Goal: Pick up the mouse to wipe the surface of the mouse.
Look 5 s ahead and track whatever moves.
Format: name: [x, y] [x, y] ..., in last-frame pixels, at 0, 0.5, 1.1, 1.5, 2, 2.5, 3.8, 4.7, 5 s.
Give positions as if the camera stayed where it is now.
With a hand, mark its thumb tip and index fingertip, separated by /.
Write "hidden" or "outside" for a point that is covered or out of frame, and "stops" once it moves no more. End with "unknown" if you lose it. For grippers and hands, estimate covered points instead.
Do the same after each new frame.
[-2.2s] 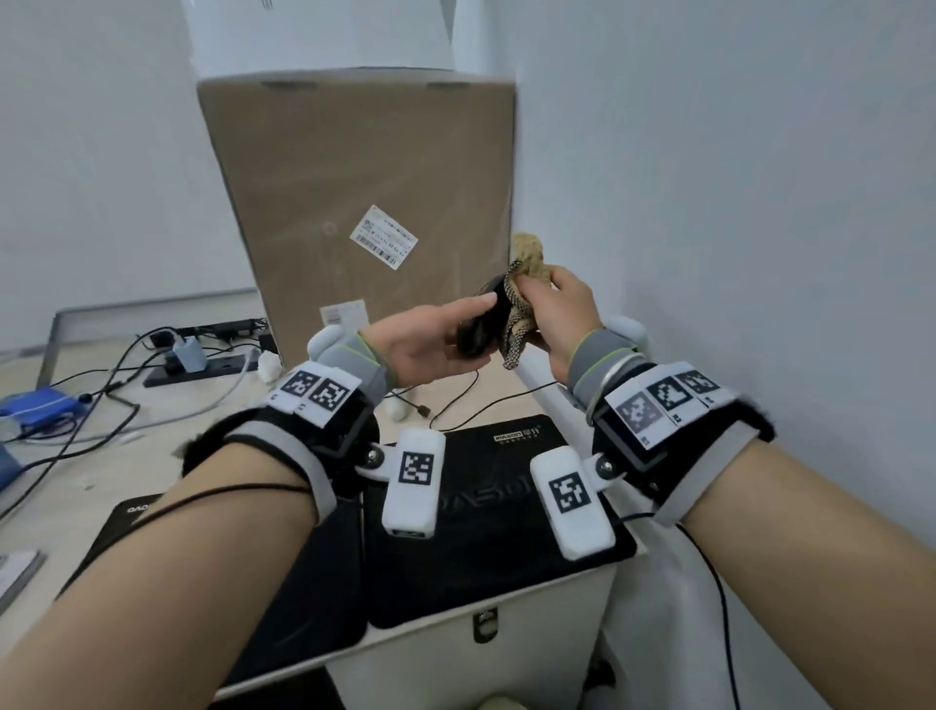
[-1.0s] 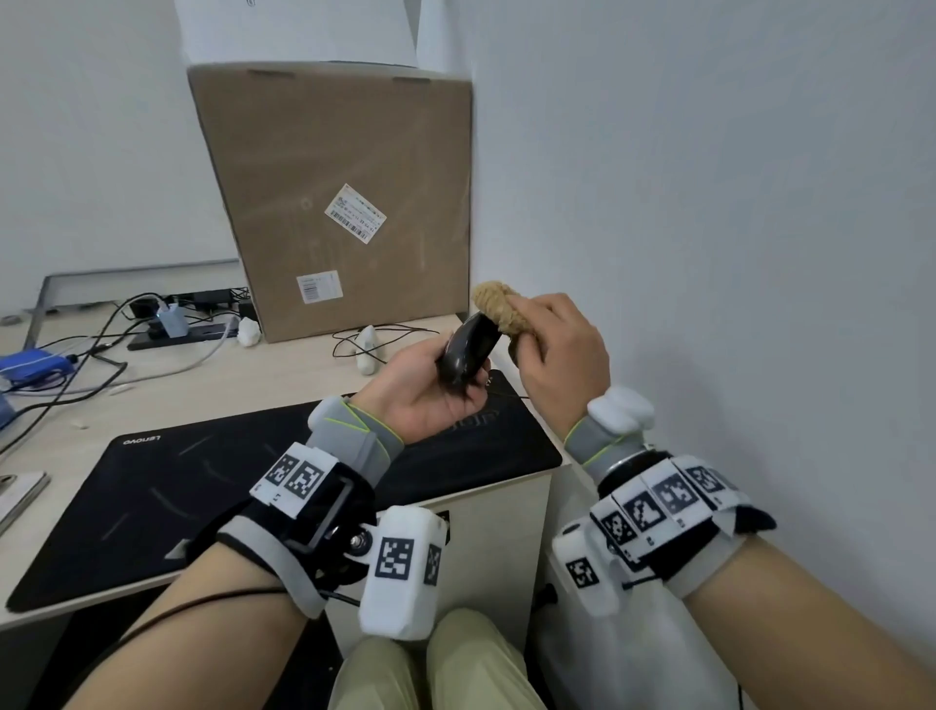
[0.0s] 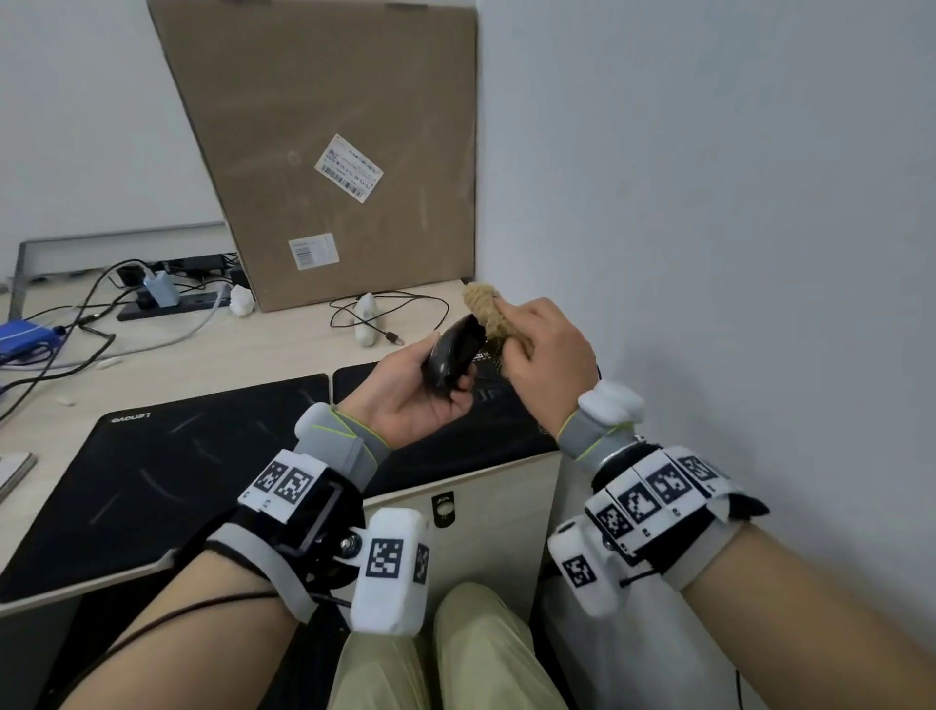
black computer mouse: [453, 354] [454, 357] [446, 347] [444, 373] [449, 366] [436, 382] [434, 390] [424, 381] [396, 360]
tan woven cloth: [490, 315] [500, 337] [450, 377] [469, 335] [490, 304] [447, 338] [429, 340] [409, 344] [433, 432]
left hand: [445, 335]/[474, 348] [422, 323]/[476, 332] [403, 322]/[468, 340] [405, 323]/[465, 343] [406, 322]/[461, 339] [398, 328]/[456, 347] [387, 333]/[455, 347] [378, 325]/[446, 334] [345, 325]/[411, 330]
right hand: [516, 338]/[489, 301] [511, 345]/[485, 310] [478, 402]/[447, 372] [497, 350]/[465, 323] [494, 304]/[478, 286] [467, 351]/[450, 339] [450, 345]/[428, 335] [435, 361]/[411, 346] [444, 418]/[423, 413]

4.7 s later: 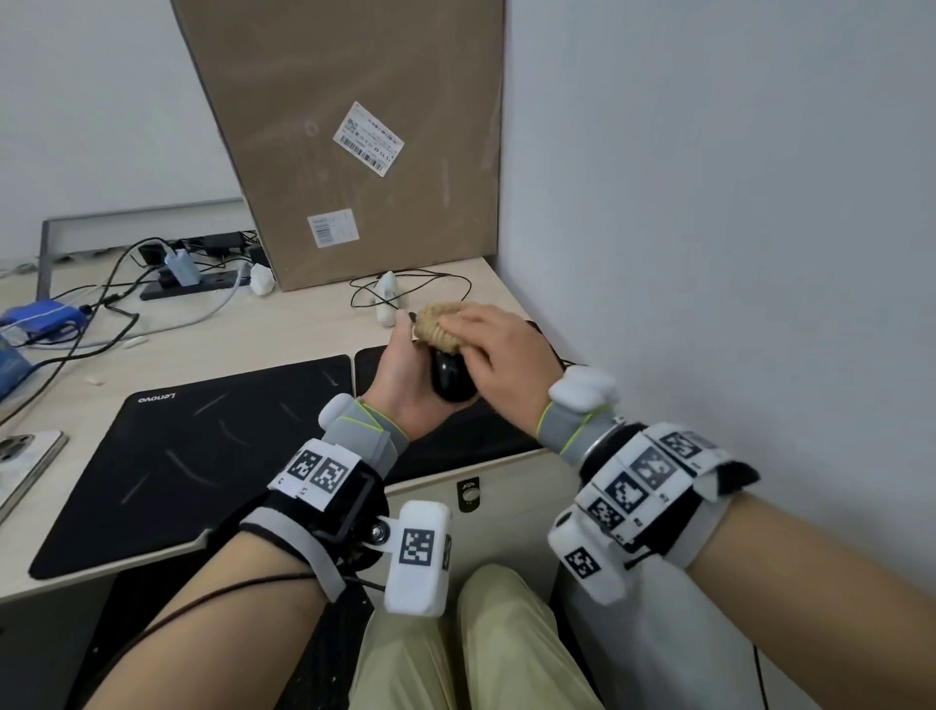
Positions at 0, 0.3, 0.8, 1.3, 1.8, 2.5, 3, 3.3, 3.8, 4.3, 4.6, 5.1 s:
black computer mouse: [452, 366] [422, 343] [450, 366] [443, 355] [456, 368] [481, 389] [457, 348] [452, 340] [470, 384] [476, 367] [462, 348] [460, 384]
tan woven cloth: [437, 326] [462, 419] [453, 313] [484, 343] [487, 351] [474, 333] [463, 389] [449, 377] [498, 341] [492, 337] [467, 367] [465, 337]
left hand: [403, 306]/[476, 316] [369, 306]/[438, 312] [408, 316]/[470, 326] [425, 323]/[460, 330] [460, 320]/[482, 340] [472, 353]/[501, 362] [445, 338]/[477, 350] [442, 332]/[475, 346] [460, 351]/[492, 359] [444, 335]/[493, 337] [433, 328]/[498, 342] [425, 331]/[481, 353]
right hand: [464, 345]/[438, 329] [474, 406]/[451, 399] [475, 321]/[455, 314] [499, 326]/[479, 308] [499, 346]/[481, 319] [502, 334]/[475, 320] [491, 417]/[462, 389] [480, 402]/[452, 375] [516, 331]/[488, 311] [495, 358]/[491, 324] [488, 394]/[467, 369] [478, 336]/[457, 318]

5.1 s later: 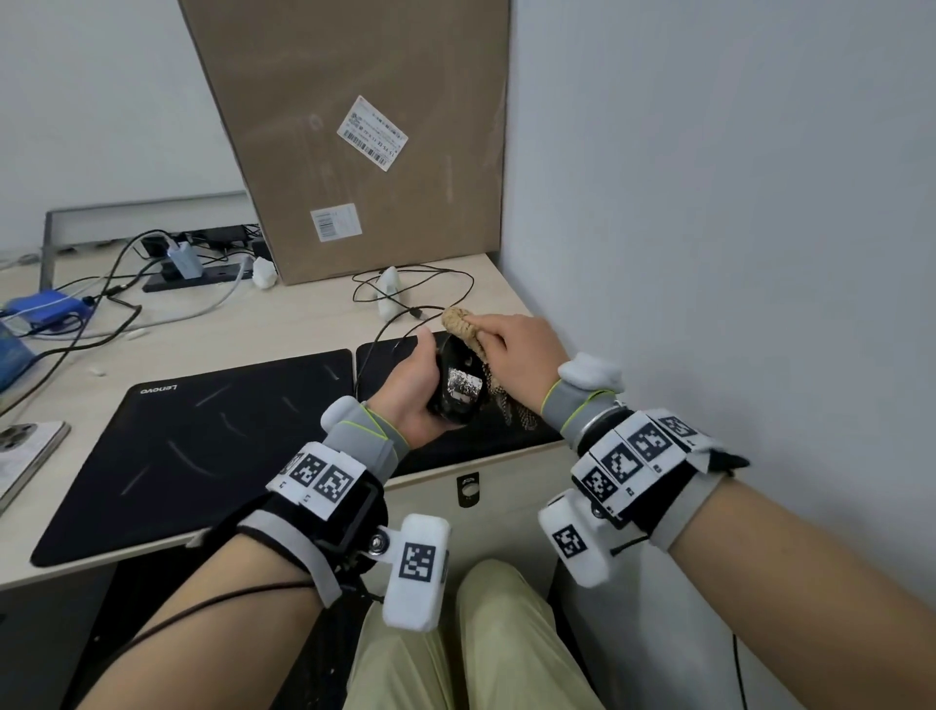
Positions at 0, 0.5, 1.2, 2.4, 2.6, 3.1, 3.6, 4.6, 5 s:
black computer mouse: [461, 379] [451, 388] [450, 385] [441, 352] [433, 351] [453, 337] [453, 365] [438, 357] [432, 354]
tan woven cloth: [467, 332] [448, 353] [446, 337] [476, 351] [464, 349] [482, 349] [472, 331] [429, 356] [472, 379]
left hand: [426, 326]/[482, 348] [417, 318]/[486, 346] [416, 322]/[483, 342] [407, 305]/[442, 334] [407, 314]/[427, 338] [429, 275]/[437, 311] [451, 275]/[479, 314] [415, 307]/[455, 327] [397, 292]/[452, 306]
right hand: [479, 331]/[458, 313] [476, 383]/[449, 370] [479, 370]/[448, 350] [478, 331]/[462, 314] [470, 344]/[460, 313] [478, 327]/[476, 307] [467, 306]/[461, 292] [442, 381]/[429, 356] [468, 347]/[458, 347]

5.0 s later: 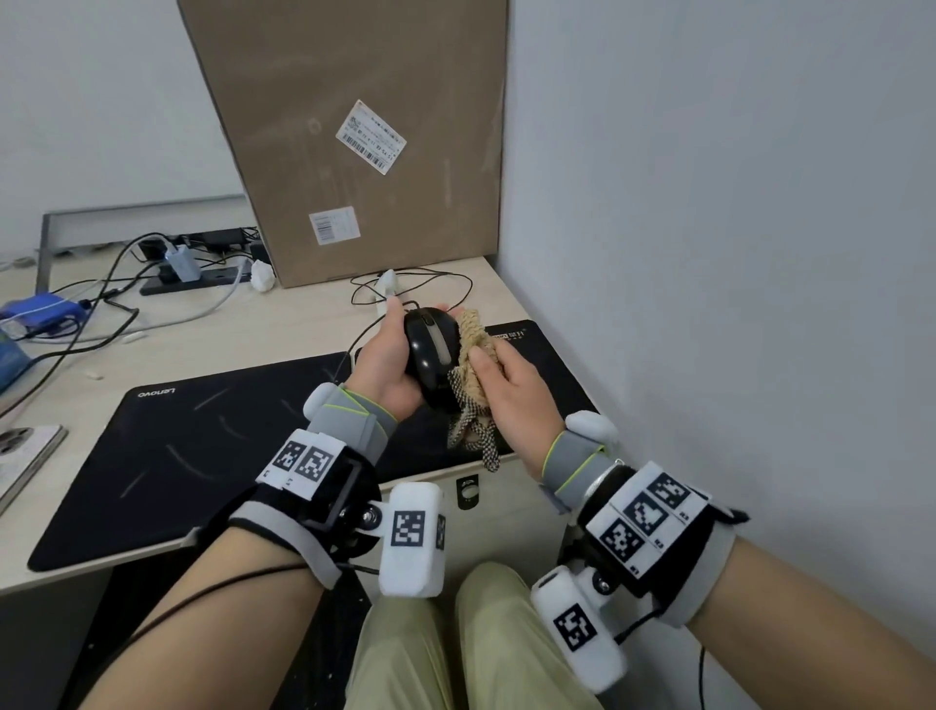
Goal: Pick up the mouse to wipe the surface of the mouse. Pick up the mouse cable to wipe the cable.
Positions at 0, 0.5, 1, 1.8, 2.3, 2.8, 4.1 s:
black computer mouse: [433, 356] [443, 345] [465, 374] [435, 389] [414, 380] [361, 347] [433, 386]
tan woven cloth: [472, 381] [482, 357] [474, 314] [450, 302] [512, 364] [582, 273] [521, 363]
black mouse cable: [414, 284] [414, 284] [414, 284] [380, 289] [429, 285] [483, 281] [473, 360]
left hand: [398, 295]/[452, 308] [411, 293]/[461, 310] [438, 319]/[492, 342] [453, 304]/[475, 360] [442, 294]/[453, 361] [371, 267]/[396, 332] [389, 346]/[401, 360]
right hand: [469, 349]/[458, 349] [461, 345]/[466, 346] [472, 309]/[469, 341] [455, 292]/[465, 322] [463, 321]/[460, 352] [548, 245]/[546, 267] [492, 348]/[503, 354]

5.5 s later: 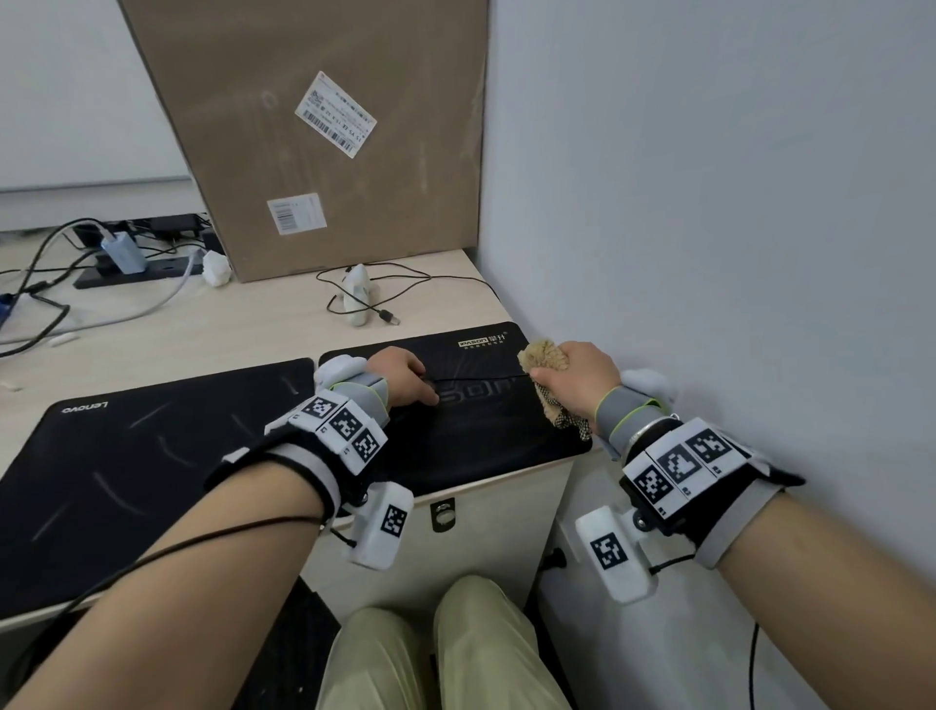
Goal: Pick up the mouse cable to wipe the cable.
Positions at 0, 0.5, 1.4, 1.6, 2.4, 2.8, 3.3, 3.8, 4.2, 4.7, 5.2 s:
tan woven cloth: [547, 375] [550, 365] [536, 379] [551, 356] [526, 78] [492, 214] [547, 208] [500, 220] [503, 256] [511, 200] [489, 256]
black mouse cable: [483, 378] [477, 359] [472, 333] [460, 315] [456, 141] [477, 308] [454, 212] [437, 208] [436, 246] [417, 201] [367, 212]
left hand: [438, 397]/[421, 374] [420, 358]/[380, 374] [429, 307]/[447, 305] [394, 295]/[410, 289] [447, 218]/[478, 225] [456, 179]/[474, 194] [384, 224]/[413, 221] [402, 175]/[464, 211] [397, 218]/[442, 232] [342, 205]/[396, 227] [409, 209]/[458, 228]
right hand: [532, 365]/[545, 367] [535, 345]/[539, 357] [510, 356]/[508, 367] [528, 331]/[523, 345] [514, 86]/[536, 94] [461, 200]/[484, 226] [511, 186]/[536, 213] [464, 197]/[486, 222] [459, 248]/[495, 264] [479, 190]/[513, 210] [452, 232]/[473, 262]

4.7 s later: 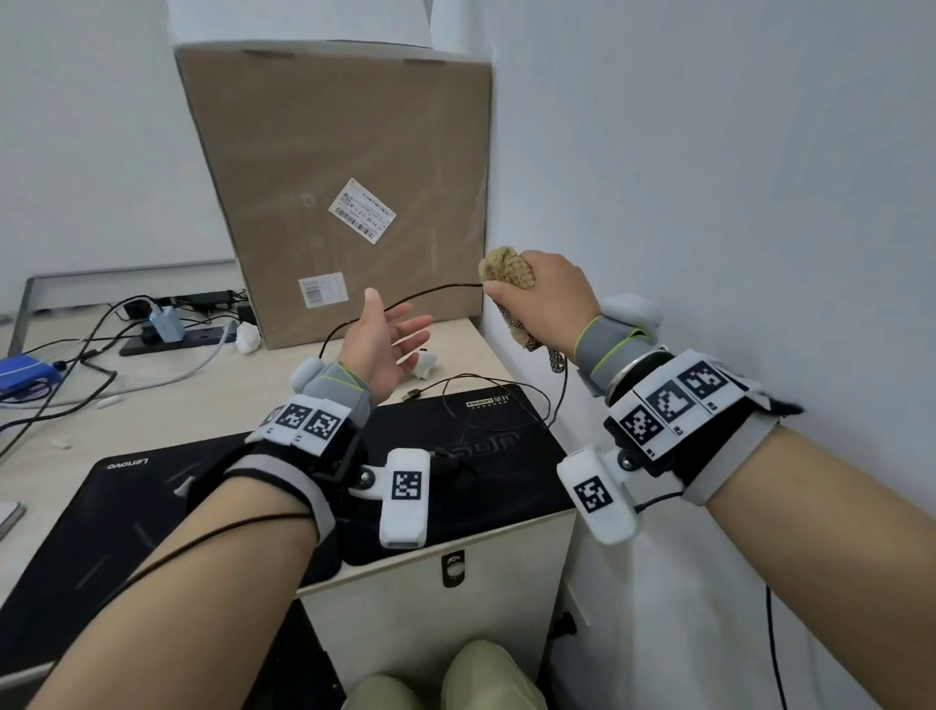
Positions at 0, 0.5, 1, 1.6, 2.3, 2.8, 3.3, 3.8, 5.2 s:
tan woven cloth: [510, 287] [494, 331] [525, 315] [529, 330] [514, 345] [551, 344] [515, 351] [523, 388] [536, 396]
black mouse cable: [436, 288] [394, 296] [432, 294] [446, 310] [424, 308] [448, 316] [431, 287] [422, 309] [447, 338]
left hand: [372, 289]/[415, 306] [427, 292]/[467, 306] [390, 274]/[428, 295] [391, 291]/[427, 294] [478, 303]/[510, 320] [363, 298]/[391, 300] [490, 304]/[517, 300] [500, 333]/[510, 323] [395, 306]/[414, 306]
right hand: [485, 279]/[512, 295] [464, 312]/[480, 336] [498, 288]/[514, 315] [503, 303]/[517, 328] [491, 311]/[492, 333] [525, 309]/[525, 329] [495, 322]/[495, 349] [499, 356]/[491, 370] [522, 352]/[504, 378]

